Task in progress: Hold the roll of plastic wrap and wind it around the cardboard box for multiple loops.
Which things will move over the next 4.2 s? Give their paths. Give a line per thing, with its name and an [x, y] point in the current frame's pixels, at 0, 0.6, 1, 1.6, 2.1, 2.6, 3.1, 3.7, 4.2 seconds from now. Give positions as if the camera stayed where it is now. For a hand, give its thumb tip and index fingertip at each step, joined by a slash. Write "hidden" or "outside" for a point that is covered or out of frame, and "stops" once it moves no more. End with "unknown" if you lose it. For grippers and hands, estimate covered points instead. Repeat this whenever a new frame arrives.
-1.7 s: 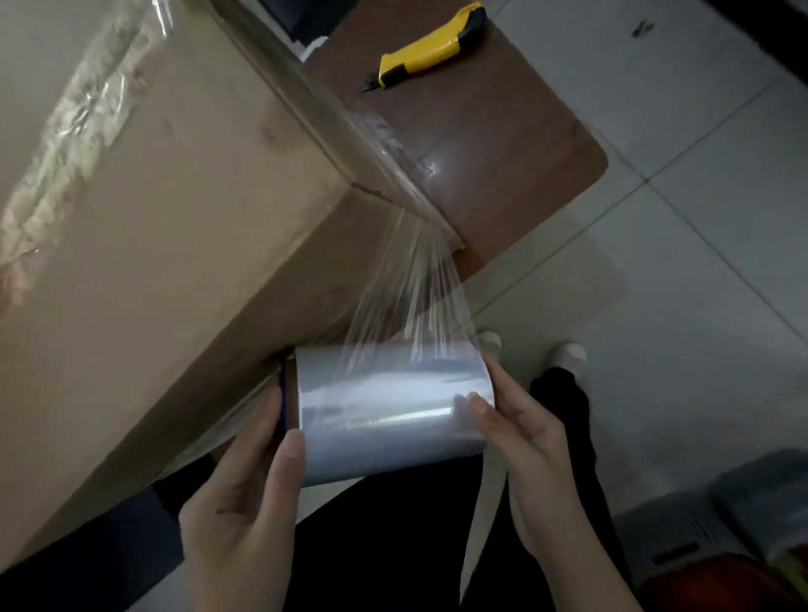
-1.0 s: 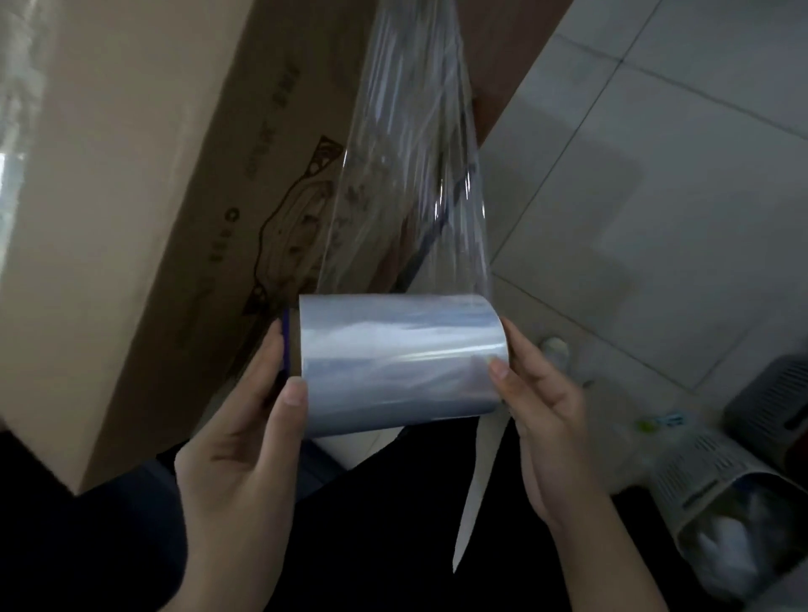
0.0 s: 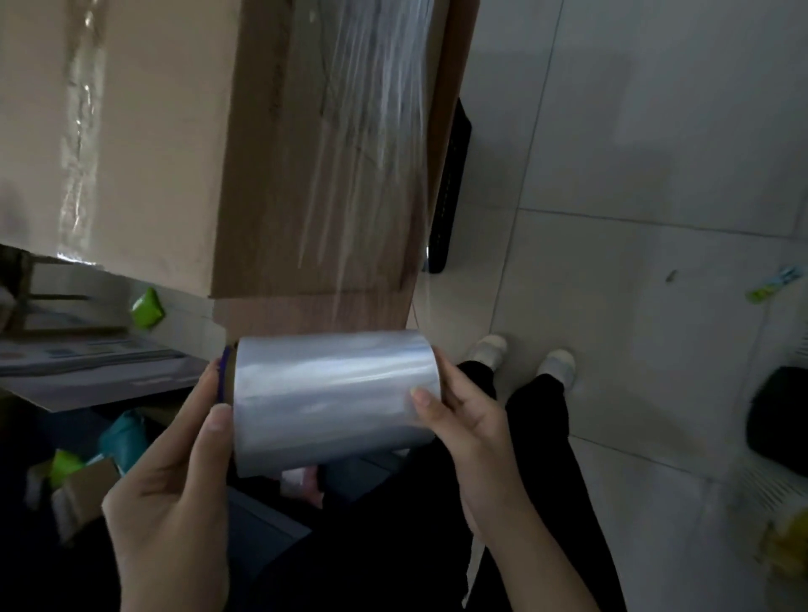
roll of clear plastic wrap: [333, 400] [261, 367] [263, 352] [233, 363] [171, 367] [100, 338] [83, 268] [69, 204] [97, 165]
left hand: [215, 405]/[220, 365] [150, 340]/[186, 315] [127, 318]/[172, 326] [124, 339]/[165, 300] [74, 335]/[131, 309] [30, 296]/[85, 276] [52, 211]/[95, 207] [26, 147]/[88, 144] [90, 111]/[79, 132]
right hand: [415, 388]/[409, 343] [330, 374]/[340, 340] [332, 366]/[349, 343] [301, 408]/[321, 382] [224, 409]/[253, 392] [126, 380]/[178, 364] [74, 317]/[138, 312] [56, 245]/[126, 246] [105, 198]/[132, 212]

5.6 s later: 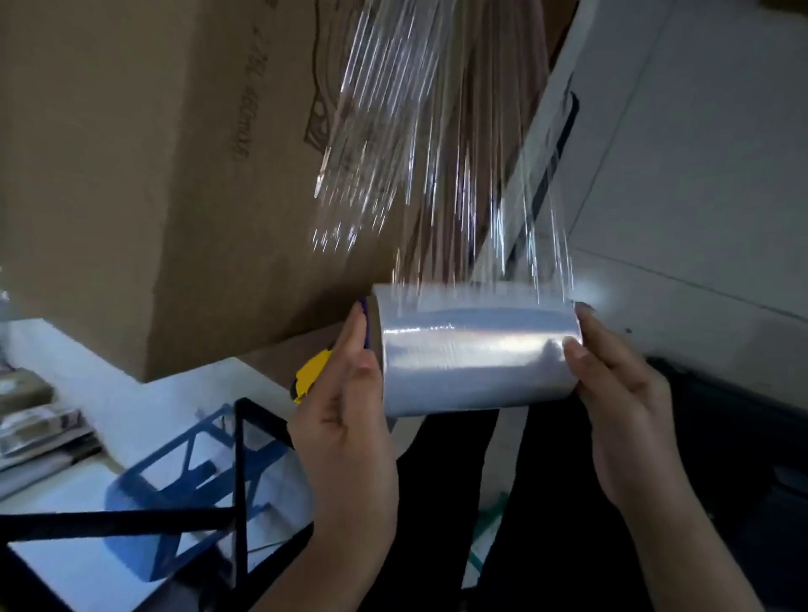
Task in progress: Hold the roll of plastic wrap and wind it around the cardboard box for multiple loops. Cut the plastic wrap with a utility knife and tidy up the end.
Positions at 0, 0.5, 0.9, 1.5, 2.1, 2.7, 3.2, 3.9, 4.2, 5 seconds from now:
roll of clear plastic wrap: [475, 350] [384, 438] [279, 446] [207, 413] [187, 358] [196, 335] [181, 340] [179, 343] [167, 344] [176, 341]
yellow and black utility knife: [311, 375] [311, 375] [311, 375] [311, 375] [311, 375] [311, 375] [307, 366] [194, 450] [178, 397] [299, 404]
left hand: [360, 340]/[370, 310] [286, 422]/[297, 406] [196, 419]/[216, 391] [130, 389]/[163, 348] [124, 329]/[145, 300] [171, 341]/[160, 281] [169, 331]/[160, 279] [168, 330]/[159, 289] [163, 332]/[153, 295] [159, 325]/[155, 292]
right hand: [578, 358]/[567, 298] [457, 452]/[461, 402] [343, 473]/[366, 423] [257, 437]/[288, 400] [230, 381]/[254, 357] [236, 362]/[252, 334] [305, 356]/[350, 359] [221, 427]/[243, 414] [213, 384]/[222, 372] [319, 413]/[322, 413]

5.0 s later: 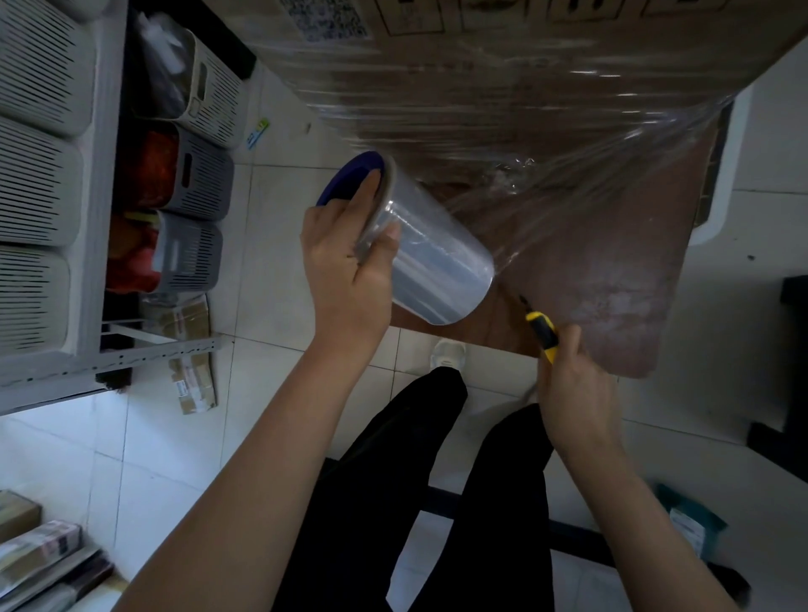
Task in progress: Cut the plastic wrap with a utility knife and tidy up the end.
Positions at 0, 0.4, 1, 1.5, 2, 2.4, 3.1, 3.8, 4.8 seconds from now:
roll of clear plastic wrap: [417, 242] [415, 241] [402, 243] [363, 211] [363, 226] [367, 232] stops
yellow and black utility knife: [545, 338] [515, 323] [534, 325] [586, 331] [594, 314] [602, 328] stops
left hand: [390, 222]/[375, 180] [388, 218]/[375, 177] [356, 214]/[354, 166] [373, 236]/[359, 191] [365, 267]/[364, 230] [463, 237]/[467, 184] [577, 191]/[584, 199] [563, 195]/[564, 196] [576, 218]/[569, 235]
right hand: [548, 361]/[560, 356] [503, 339]/[525, 318] [534, 343]/[545, 339] [577, 349]/[600, 343] [578, 314]/[605, 308] [625, 237]/[628, 226] [604, 222]/[595, 214] [590, 220]/[600, 218] [609, 228]/[612, 229]

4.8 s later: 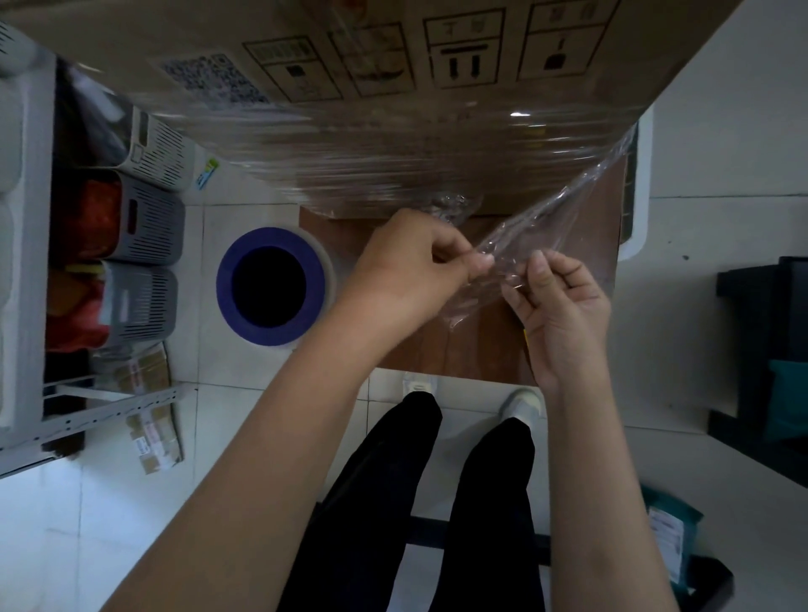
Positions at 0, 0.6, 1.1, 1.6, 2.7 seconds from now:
left hand: [499, 254]/[494, 271] [437, 181]/[431, 188] [394, 159]/[388, 161] [388, 114]/[334, 141] [357, 116]/[284, 108]
right hand: [533, 258]/[537, 258] [496, 238]/[506, 239] [432, 244]/[435, 229] [427, 192]/[421, 193] [439, 252]/[419, 231]

